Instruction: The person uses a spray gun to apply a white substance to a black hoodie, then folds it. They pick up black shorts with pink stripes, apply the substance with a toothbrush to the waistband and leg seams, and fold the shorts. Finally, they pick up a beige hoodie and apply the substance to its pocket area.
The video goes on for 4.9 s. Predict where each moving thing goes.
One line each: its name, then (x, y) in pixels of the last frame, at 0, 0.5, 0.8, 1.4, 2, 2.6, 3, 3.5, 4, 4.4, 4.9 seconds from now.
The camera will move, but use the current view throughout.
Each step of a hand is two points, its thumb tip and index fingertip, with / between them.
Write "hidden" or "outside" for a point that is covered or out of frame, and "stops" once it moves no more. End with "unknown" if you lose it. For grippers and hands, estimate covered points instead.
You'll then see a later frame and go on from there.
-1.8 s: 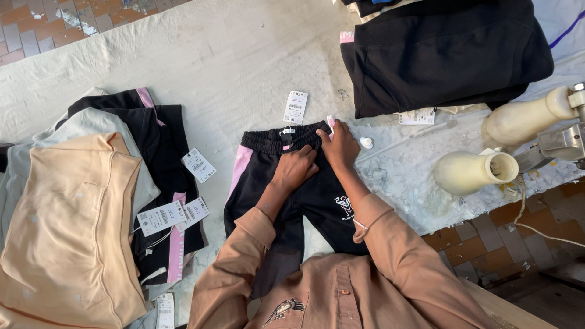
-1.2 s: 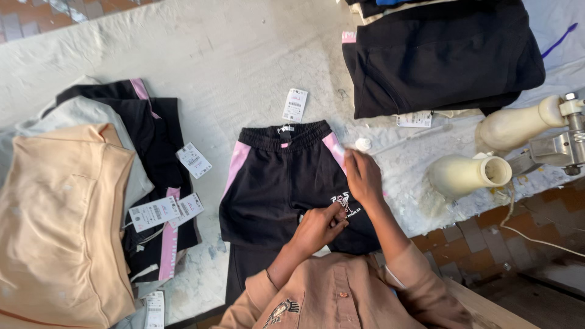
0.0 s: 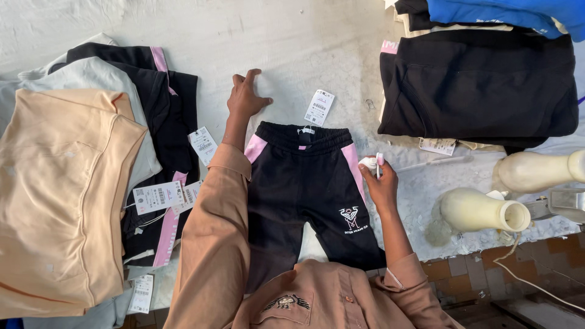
pink and white toothbrush: (378, 167) (376, 186) (366, 175) (365, 167) (367, 163) (409, 168) (362, 174) (358, 170) (355, 169) (359, 167) (357, 174)
small white squeeze bottle: (368, 164) (356, 180) (350, 170) (351, 166) (350, 162) (387, 160) stops
left hand: (269, 104)/(259, 74) (332, 170)/(331, 152) (334, 177)/(333, 144) (335, 177)/(333, 143) (336, 175)/(333, 141) (328, 165)/(327, 157) (344, 145)/(329, 134) stops
right hand: (360, 166)/(366, 160) (348, 185)/(362, 179) (344, 174)/(353, 167) (344, 170)/(352, 165) (347, 165)/(359, 160) (393, 164)/(406, 154) (352, 171)/(350, 157) (345, 167)/(342, 158) (343, 168)/(340, 159) (348, 165)/(344, 154) (347, 168)/(345, 158)

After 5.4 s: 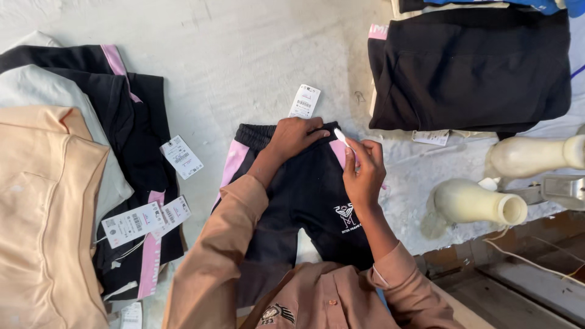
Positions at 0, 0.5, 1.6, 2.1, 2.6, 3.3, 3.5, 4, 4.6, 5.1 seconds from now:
black pants with pink stripes: (298, 199) (299, 200) (295, 202) (294, 204) (298, 197) (279, 176) (276, 169) (282, 190) (270, 188) (277, 183)
pink and white toothbrush: (354, 154) (354, 162) (368, 159) (332, 169) (338, 167) (382, 245) (387, 238) (418, 276) (401, 262) (402, 258)
left hand: (328, 136)/(317, 133) (332, 145)/(332, 143) (327, 141)/(321, 128) (327, 134)/(322, 128) (327, 129)/(324, 124) (316, 281)/(308, 273) (338, 261)/(320, 241) (328, 305)/(334, 295) (300, 243)/(324, 232) (255, 283)/(246, 277)
right hand: (351, 148)/(351, 137) (349, 163)/(346, 148) (366, 164)/(361, 148) (341, 173)/(337, 157) (338, 177)/(333, 170) (372, 252)/(381, 245) (376, 243)/(379, 244) (396, 278)/(397, 274) (383, 265)/(380, 250) (385, 260)/(387, 246)

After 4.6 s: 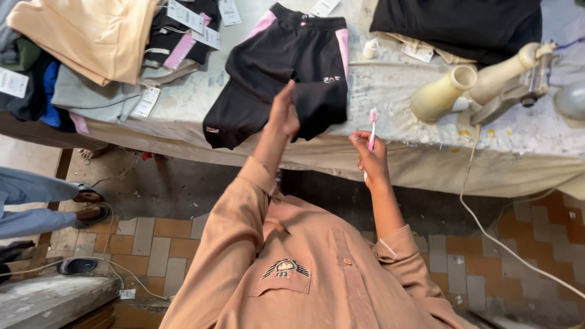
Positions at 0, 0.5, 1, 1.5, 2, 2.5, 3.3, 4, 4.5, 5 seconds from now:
black pants with pink stripes: (285, 75) (292, 73) (291, 75) (303, 93) (295, 90) (296, 104) (294, 88) (294, 88) (294, 92) (294, 94)
pink and white toothbrush: (371, 143) (378, 196) (354, 175) (354, 152) (363, 163) (345, 68) (347, 52) (336, 47) (356, 77) (381, 79)
left hand: (294, 76)/(314, 80) (245, 157)/(239, 156) (208, 159)/(214, 159) (194, 188)/(187, 189) (221, 94)/(214, 92) (265, 51)/(257, 51) (314, 89)/(315, 66) (303, 108)/(309, 63) (310, 133)/(304, 137) (242, 101)/(223, 80)
right hand: (354, 135)/(356, 132) (363, 192)/(370, 186) (345, 173)/(347, 169) (343, 150)/(358, 158) (355, 172)/(359, 179) (337, 90)/(345, 83) (352, 82)/(352, 79) (331, 77)/(334, 69) (355, 102)/(360, 94) (353, 97)/(354, 90)

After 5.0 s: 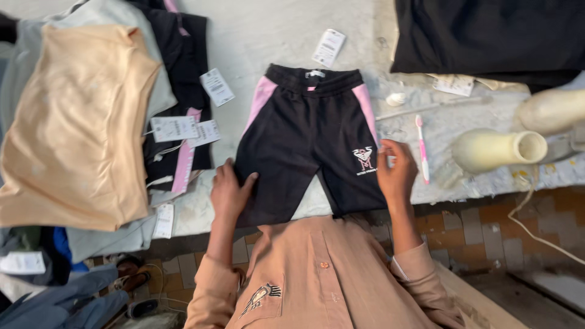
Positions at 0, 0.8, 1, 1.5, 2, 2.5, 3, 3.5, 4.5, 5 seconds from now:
black pants with pink stripes: (313, 154) (335, 156) (334, 168) (339, 168) (324, 171) (324, 177) (316, 165) (313, 168) (315, 163) (314, 162)
left hand: (257, 175)/(231, 157) (299, 201)/(313, 186) (311, 207)/(313, 194) (351, 139)/(354, 129) (335, 131)/(350, 124) (307, 152)/(323, 130) (328, 121)/(324, 117) (328, 117)/(324, 113) (317, 133)/(318, 110) (307, 129)/(316, 113)
right hand: (382, 149)/(382, 141) (362, 113)/(359, 104) (360, 146)/(356, 134) (350, 121)/(347, 119) (345, 159)/(338, 141) (341, 159)/(329, 138) (335, 124)/(346, 115) (313, 170)/(311, 147) (321, 123)/(321, 117) (320, 122)/(321, 115)

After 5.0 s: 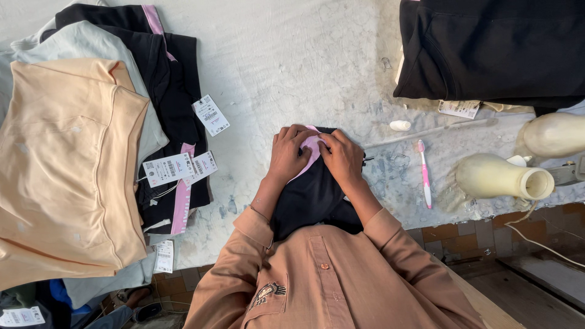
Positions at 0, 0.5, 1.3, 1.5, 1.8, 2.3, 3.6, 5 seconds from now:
black pants with pink stripes: (315, 187) (318, 186) (315, 187) (314, 186) (316, 185) (316, 185) (316, 184) (300, 178)
left hand: (306, 151)/(315, 134) (310, 147)/(317, 133) (311, 146)/(318, 130) (311, 145)/(318, 129) (311, 146)/(319, 130) (310, 146)/(318, 131) (313, 144)/(319, 126) (311, 131)/(306, 126)

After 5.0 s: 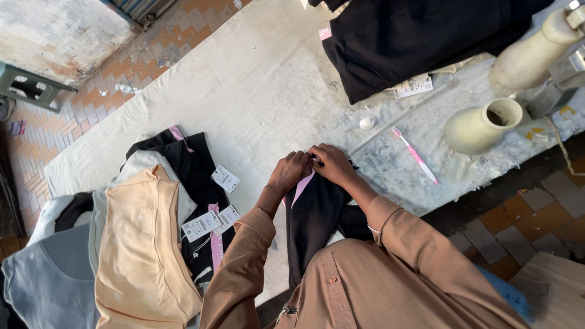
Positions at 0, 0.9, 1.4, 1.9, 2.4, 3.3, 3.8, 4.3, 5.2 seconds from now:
black pants with pink stripes: (315, 206) (318, 207) (317, 208) (322, 207) (325, 208) stops
right hand: (314, 164)/(311, 155) (313, 164)/(314, 158) (311, 168)/(312, 163) (309, 168)/(312, 164) (312, 171)/(312, 167) (313, 174)/(315, 170) (314, 173)/(315, 167) (315, 173)/(323, 163) (314, 171)/(325, 159)

